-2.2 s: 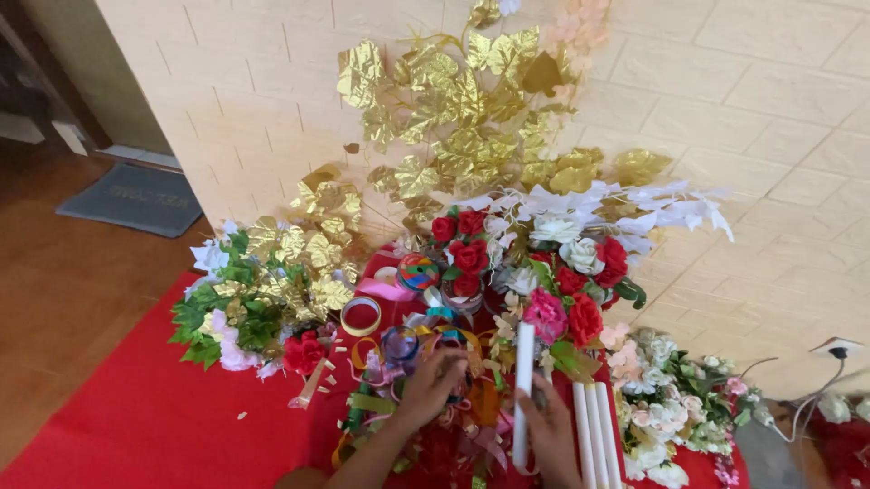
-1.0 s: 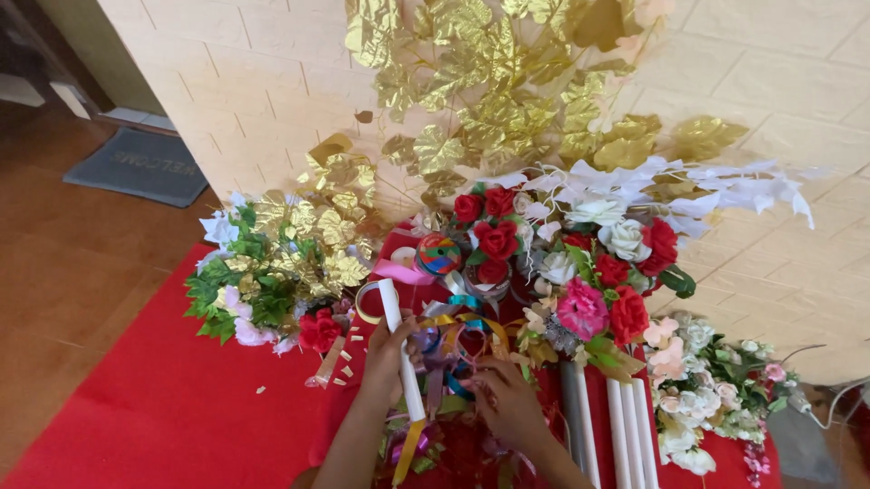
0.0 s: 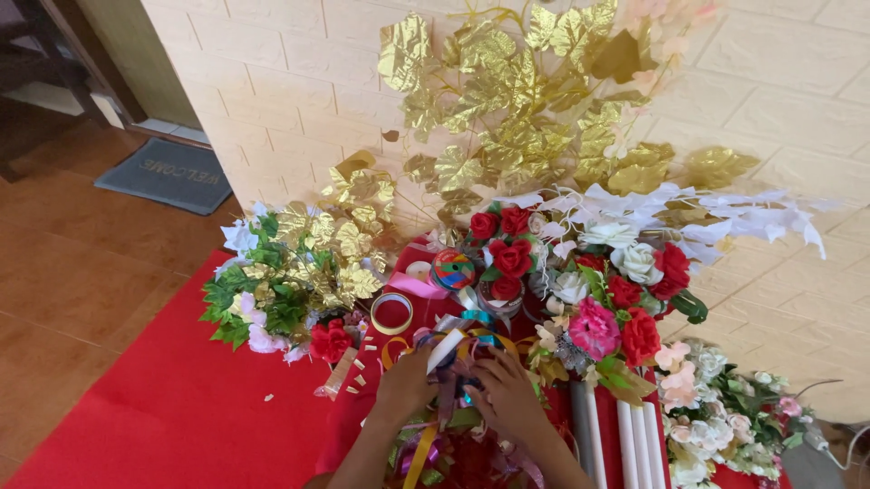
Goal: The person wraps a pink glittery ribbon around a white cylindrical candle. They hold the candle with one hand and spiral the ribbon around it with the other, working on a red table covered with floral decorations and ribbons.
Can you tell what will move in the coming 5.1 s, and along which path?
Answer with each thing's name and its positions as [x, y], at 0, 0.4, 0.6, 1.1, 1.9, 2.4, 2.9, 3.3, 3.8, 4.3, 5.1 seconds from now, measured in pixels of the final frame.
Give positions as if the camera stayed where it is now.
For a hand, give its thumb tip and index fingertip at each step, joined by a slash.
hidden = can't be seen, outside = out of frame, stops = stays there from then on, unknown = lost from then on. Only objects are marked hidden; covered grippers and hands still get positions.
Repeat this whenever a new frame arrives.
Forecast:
short white candle: [439, 357] [444, 356] [448, 355] [433, 342] [427, 336] [435, 345] [485, 380] [508, 399] [500, 426] [512, 419] [518, 430]
pink glittery ribbon: hidden hidden hidden hidden [526, 376] [634, 435] outside outside [551, 429] [548, 457] [547, 463]
left hand: [436, 385]/[435, 339] [444, 385]/[441, 341] [445, 378]/[446, 343] [439, 361]/[428, 335] [441, 353]/[430, 347] [446, 358]/[440, 345] [499, 401]/[491, 376] [535, 418]/[523, 402] [529, 404]/[518, 382] [526, 431]/[524, 396] [530, 447]/[530, 406]
right hand: [468, 388]/[467, 371] [455, 399]/[458, 371] [454, 399]/[455, 374] [453, 404]/[441, 393] [589, 374]/[590, 365] [781, 465]/[785, 457] outside [781, 465]/[782, 462] [555, 409]/[559, 416] [547, 415]/[538, 410] [542, 408]/[546, 417]

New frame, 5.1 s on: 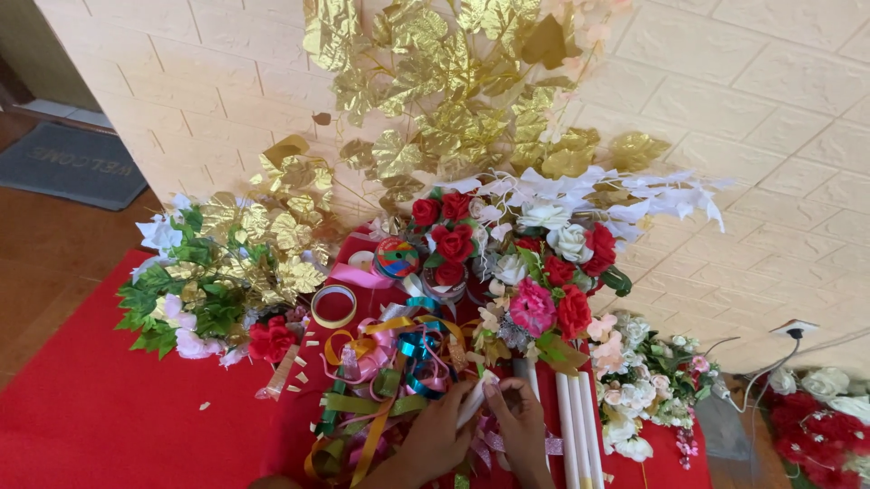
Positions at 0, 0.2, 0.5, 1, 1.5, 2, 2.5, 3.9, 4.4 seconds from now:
left hand: [478, 424]/[477, 384] [478, 421]/[474, 376] [480, 421]/[478, 368] [473, 423]/[489, 376] stops
right hand: [489, 386]/[493, 393] [490, 387]/[497, 374] [490, 388]/[495, 374] [492, 391]/[495, 376] [492, 392]/[495, 379] [491, 392]/[492, 379] [491, 394]/[494, 377] [495, 391]/[495, 380] [495, 391]/[501, 373]

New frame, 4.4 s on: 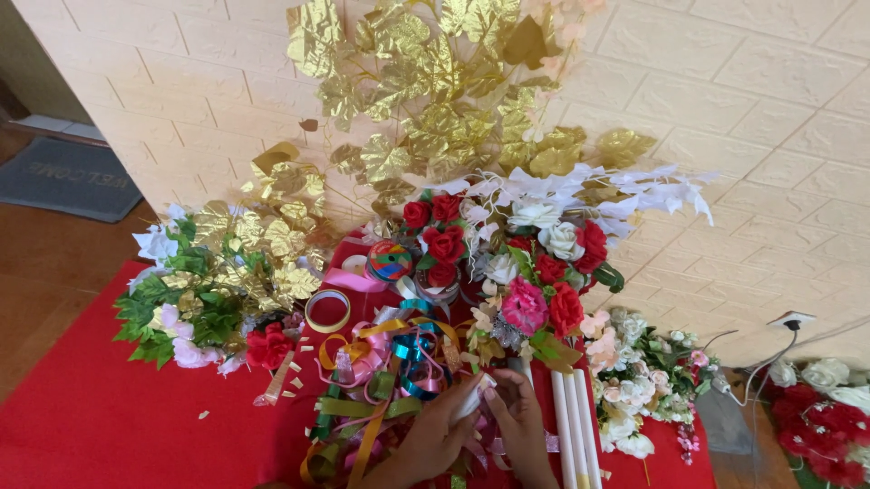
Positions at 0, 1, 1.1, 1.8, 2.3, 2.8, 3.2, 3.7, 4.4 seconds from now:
short white candle: [464, 409] [417, 399] [419, 392] [422, 384] [422, 383] [422, 386] [428, 385] [437, 382] [426, 383]
pink glittery ribbon: [492, 437] [467, 367] [468, 366] [469, 370] [468, 373] [469, 377] [472, 377] [483, 384] [470, 381]
left hand: [474, 414]/[481, 371] [441, 369]/[435, 354] [438, 366]/[432, 349] [426, 356]/[438, 358] [431, 364]/[427, 346] [440, 370]/[434, 358] [444, 366]/[438, 349] [457, 372]/[447, 351] [430, 356]/[440, 340]
right hand: [489, 391]/[494, 372] [496, 388]/[488, 395] [497, 386]/[488, 392] [498, 385]/[492, 392] [494, 387]/[488, 392] [488, 392]/[487, 398] [493, 392]/[494, 406] [501, 395]/[505, 409] [492, 397]/[494, 405]

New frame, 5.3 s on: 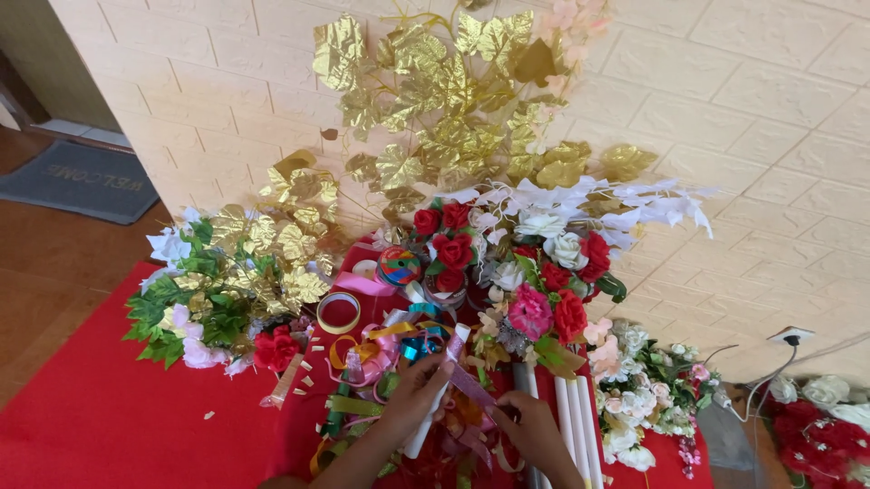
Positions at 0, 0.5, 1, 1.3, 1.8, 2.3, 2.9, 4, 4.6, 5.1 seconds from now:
short white candle: [436, 391] [442, 396] [436, 391] [451, 408] [453, 417] [452, 407] [453, 408] [458, 403] [454, 412] [451, 406]
pink glittery ribbon: [477, 394] [488, 410] [485, 405] [478, 401] [474, 401] [472, 397] [474, 396] [480, 430] [477, 437] [472, 439]
left hand: [450, 366]/[457, 366] [458, 369]/[467, 377] [450, 366]/[457, 367] [464, 374]/[474, 380] [468, 382]/[474, 396] [473, 395]/[460, 375] [470, 389]/[471, 381] [457, 422]/[470, 383] [446, 429]/[465, 398] [451, 420]/[465, 394]

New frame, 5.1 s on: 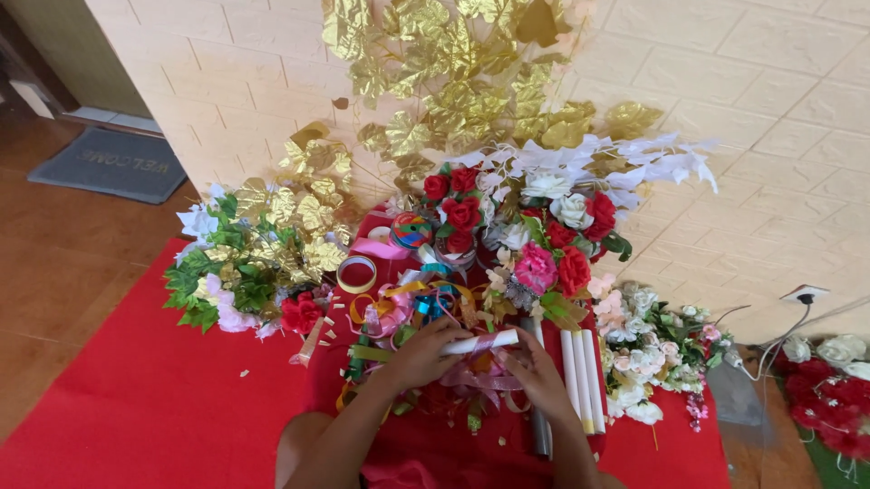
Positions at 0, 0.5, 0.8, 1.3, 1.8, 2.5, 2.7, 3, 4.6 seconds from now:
short white candle: [462, 346] [472, 348] [468, 341] [449, 328] [499, 352] [589, 377] [585, 378] hidden [590, 374]
pink glittery ribbon: [481, 375] [489, 375] [490, 372] [494, 356] [495, 368] [479, 345] [476, 350] [472, 354] [469, 353]
long white candle: [538, 337] [538, 337] [538, 337] [538, 337] [538, 337] [538, 337] [538, 337] [531, 359] [489, 344]
left hand: [462, 359]/[474, 336] [467, 363]/[480, 327] [465, 355]/[473, 331] [449, 337]/[456, 320] [491, 361]/[491, 346] [440, 311]/[444, 321] [442, 313]/[448, 318] [444, 312]/[450, 313] [439, 309]/[456, 319]
right hand: [501, 355]/[506, 327] [508, 343]/[514, 325] [508, 341]/[516, 329] [517, 335]/[520, 335] [507, 336]/[496, 336] [583, 340]/[595, 329] [565, 340]/[579, 336] [555, 337]/[573, 325] [534, 471]/[539, 419]

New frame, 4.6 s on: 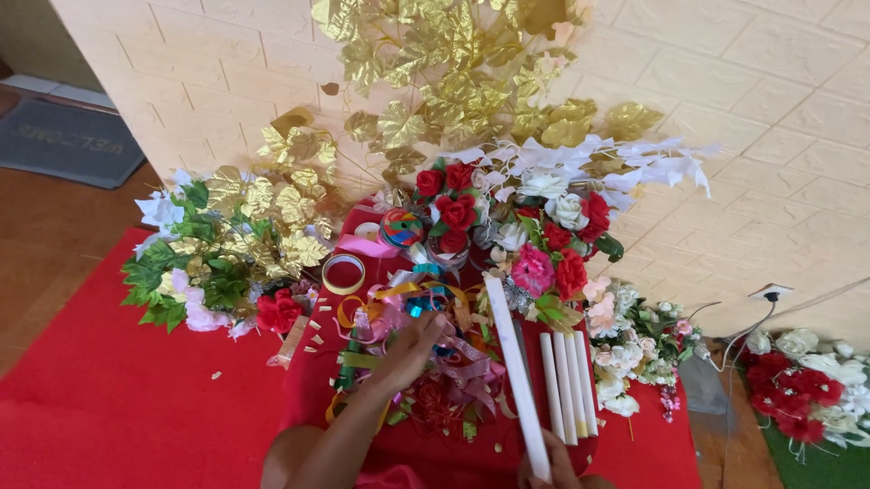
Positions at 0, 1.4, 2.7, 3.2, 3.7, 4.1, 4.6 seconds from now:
pink glittery ribbon: [469, 364] [464, 367] [483, 381] [486, 368] [489, 376] stops
long white candle: [517, 376] [401, 306] [480, 319] [482, 322] [516, 330] [528, 319] [522, 315]
left hand: [440, 319]/[453, 327] [406, 297]/[408, 292] [472, 356]/[474, 340] [462, 333]/[451, 314] [485, 358]/[491, 353] [487, 363]/[489, 359] [483, 366]/[486, 329]
right hand: [532, 481]/[535, 426] [495, 352]/[490, 355] [505, 351]/[512, 358] [506, 341]/[506, 326] [503, 335]/[509, 330] [508, 337]/[510, 318] [501, 339]/[501, 328]

